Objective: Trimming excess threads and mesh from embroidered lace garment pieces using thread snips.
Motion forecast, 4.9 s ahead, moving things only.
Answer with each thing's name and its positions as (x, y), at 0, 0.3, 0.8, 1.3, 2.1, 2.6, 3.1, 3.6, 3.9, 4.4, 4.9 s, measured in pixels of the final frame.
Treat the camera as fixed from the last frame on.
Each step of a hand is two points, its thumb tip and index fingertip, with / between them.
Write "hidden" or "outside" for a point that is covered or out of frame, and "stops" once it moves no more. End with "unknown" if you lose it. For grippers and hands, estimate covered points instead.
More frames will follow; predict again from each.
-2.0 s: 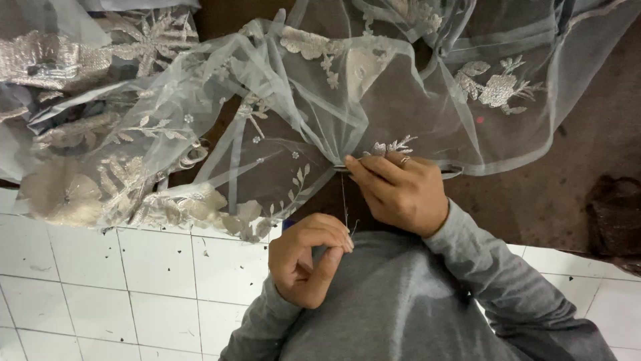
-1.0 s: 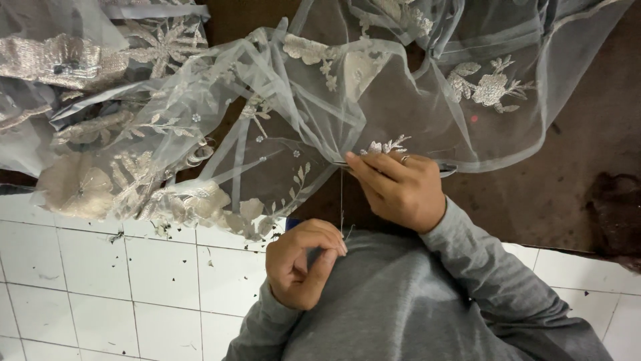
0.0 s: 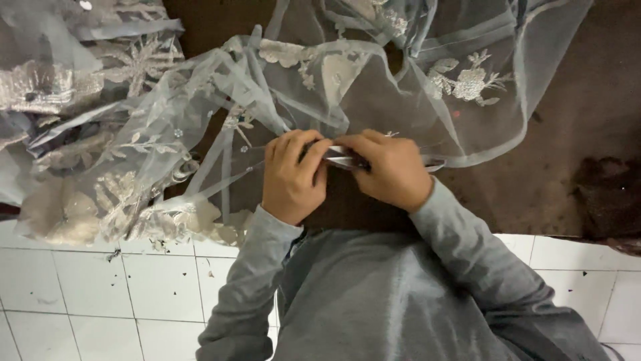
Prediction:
sheer grey embroidered lace garment with ties: (319, 100) (317, 104) (317, 97) (318, 98) (327, 102) (330, 103) (332, 104) (357, 114) (373, 116) (383, 112) (371, 110)
black-handled thread snips: (346, 158) (390, 151) (398, 168) (418, 156) (398, 182) (404, 183) (405, 174) (463, 162) (473, 149) (483, 174) (492, 147)
left hand: (324, 158)/(330, 144) (314, 149)/(317, 149) (333, 163)/(327, 154) (324, 158)/(318, 146) (337, 165)/(332, 153) (339, 165)/(335, 153) (325, 165)/(312, 132) (346, 153)/(350, 120) (413, 169)/(410, 175) (417, 163)/(422, 168) (395, 148)/(405, 146)
right hand: (353, 169)/(339, 144) (367, 148)/(358, 138) (361, 167)/(360, 149) (396, 147)/(401, 140) (372, 184)/(376, 167) (375, 180)/(376, 168) (388, 167)/(390, 157) (431, 163)/(426, 162) (438, 138)/(432, 132) (430, 156)/(437, 135) (488, 154)/(498, 87)

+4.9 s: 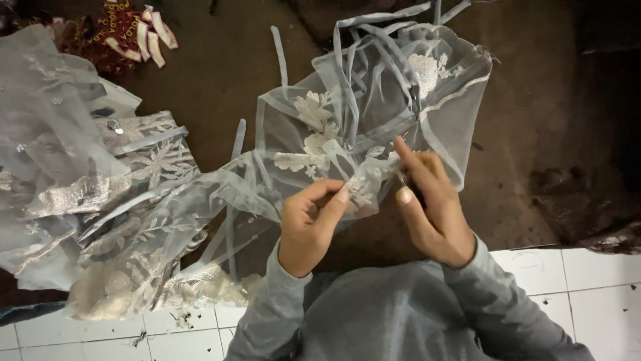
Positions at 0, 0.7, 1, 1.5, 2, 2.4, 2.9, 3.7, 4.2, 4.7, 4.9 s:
sheer grey embroidered lace garment with ties: (320, 170) (323, 168) (322, 168) (323, 165) (325, 167) (317, 177) (318, 189) (306, 193) (296, 166) (293, 143) (292, 145)
black-handled thread snips: (409, 183) (398, 208) (401, 209) (401, 208) (426, 200) (424, 198) (516, 148) (487, 132) (383, 105) (403, 74) (396, 87)
left hand: (345, 194)/(354, 191) (358, 204)/(368, 204) (357, 202)/(369, 205) (357, 204)/(365, 207) (357, 206)/(368, 201) (293, 253)/(302, 237) (285, 248)/(294, 235) (351, 154)/(348, 145) (359, 143)/(356, 130) (367, 123)/(360, 109) (364, 122)/(358, 116)
right hand: (407, 188)/(401, 140) (381, 212)/(386, 193) (379, 213)/(383, 194) (382, 216)/(385, 194) (388, 224)/(410, 149) (420, 203)/(426, 195) (483, 147)/(499, 151) (458, 120)/(459, 87) (380, 117)/(377, 98) (393, 79)/(395, 66) (400, 92)/(394, 76)

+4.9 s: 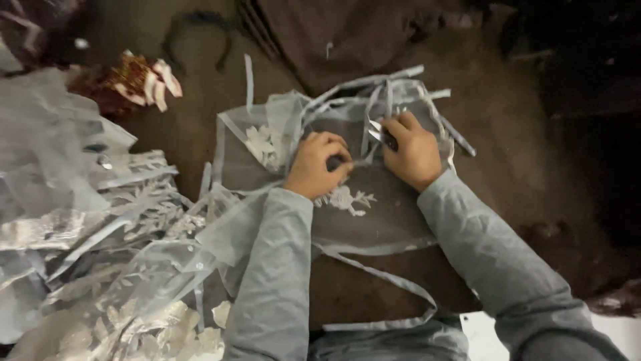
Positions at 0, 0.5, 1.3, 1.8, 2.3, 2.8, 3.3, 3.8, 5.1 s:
sheer grey embroidered lace garment with ties: (280, 186) (281, 187) (284, 185) (284, 186) (283, 186) (274, 204) (261, 210) (262, 204) (272, 203)
black-handled thread snips: (384, 136) (381, 163) (383, 153) (380, 161) (380, 162) (350, 175) (311, 176) (310, 173) (324, 154)
left hand: (352, 167)/(346, 161) (351, 170)/(351, 161) (345, 164)/(343, 158) (349, 154)/(346, 154) (345, 150)/(343, 150) (275, 132)/(275, 134) (263, 128)/(265, 127) (266, 129)/(267, 126) (139, 191)/(56, 236)
right hand: (387, 141)/(381, 126) (381, 170)/(371, 149) (370, 156)/(373, 144) (372, 170)/(376, 148) (372, 168)/(372, 154) (334, 181)/(332, 161) (298, 182)/(297, 166) (300, 178)/(300, 168) (313, 156)/(313, 146)

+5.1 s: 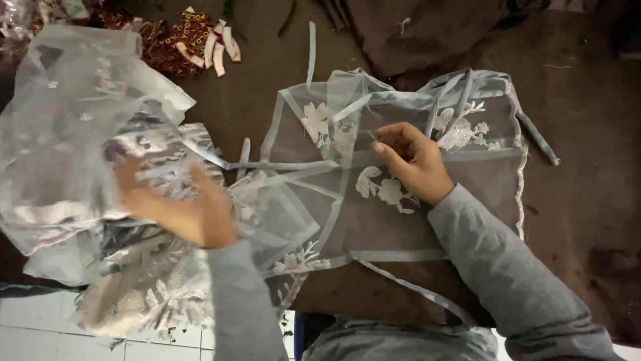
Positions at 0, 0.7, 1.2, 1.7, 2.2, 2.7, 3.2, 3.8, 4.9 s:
sheer grey embroidered lace garment with ties: (325, 191) (332, 196) (338, 195) (339, 196) (340, 194) (324, 198) (338, 197) (341, 215) (359, 207)
black-handled thread snips: (389, 146) (375, 156) (364, 173) (350, 168) (350, 163) (378, 143) (387, 143) (536, 111) hidden
left hand: (197, 161)/(119, 197) (332, 175)/(326, 172) (334, 168)/(329, 165) (332, 169)/(330, 168) (335, 168)/(333, 167) (278, 157)/(280, 146) (340, 169)/(334, 163) (329, 143)/(316, 123) (345, 211)/(333, 155)
right hand: (377, 147)/(377, 137) (364, 163)/(368, 142) (358, 178)/(353, 162) (351, 173)/(345, 167) (353, 170)/(348, 166) (366, 146)/(372, 128) (373, 143)/(382, 127) (498, 102)/(509, 102) (615, 104)/(616, 118)

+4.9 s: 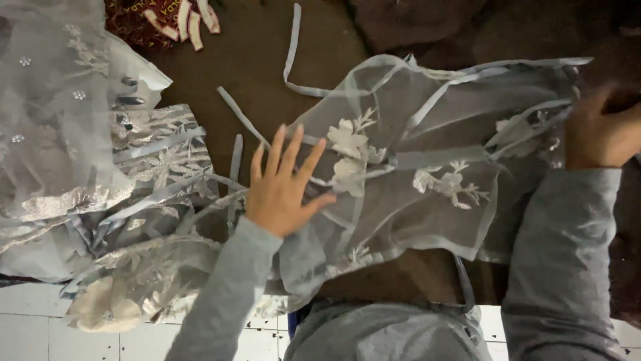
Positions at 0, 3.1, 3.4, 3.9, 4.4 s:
sheer grey embroidered lace garment with ties: (351, 191) (378, 130) (428, 133) (368, 153) (395, 156)
black-handled thread snips: hidden outside outside (576, 119) (624, 124)
right hand: (614, 80)/(613, 95) outside outside (565, 120)/(580, 97) (620, 105)/(613, 95)

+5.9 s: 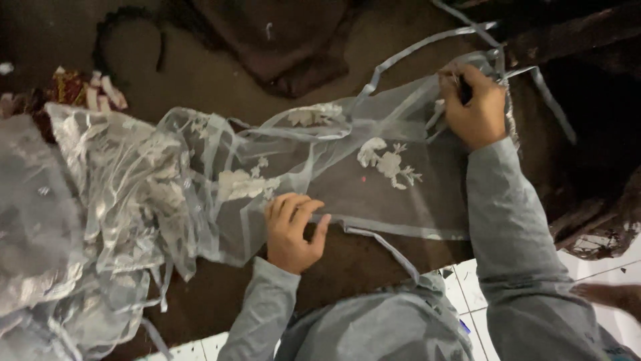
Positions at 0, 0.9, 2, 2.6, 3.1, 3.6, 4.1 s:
sheer grey embroidered lace garment with ties: (290, 165) (294, 162) (269, 165) (271, 162) stops
black-handled thread snips: (461, 86) (445, 82) (392, 110) (362, 125) (364, 127) (360, 123) (355, 118)
left hand: (330, 211)/(325, 205) (363, 125)/(369, 130) (338, 137)/(336, 130) (332, 132)/(333, 131) (333, 129)/(332, 134) (331, 134)/(330, 132) (343, 135)/(332, 132)
right hand: (445, 77)/(443, 72) (429, 77)/(428, 72) (385, 115)/(381, 85) (363, 132)/(352, 115) (365, 135)/(356, 116) (363, 132)/(354, 107) (363, 131)/(354, 113)

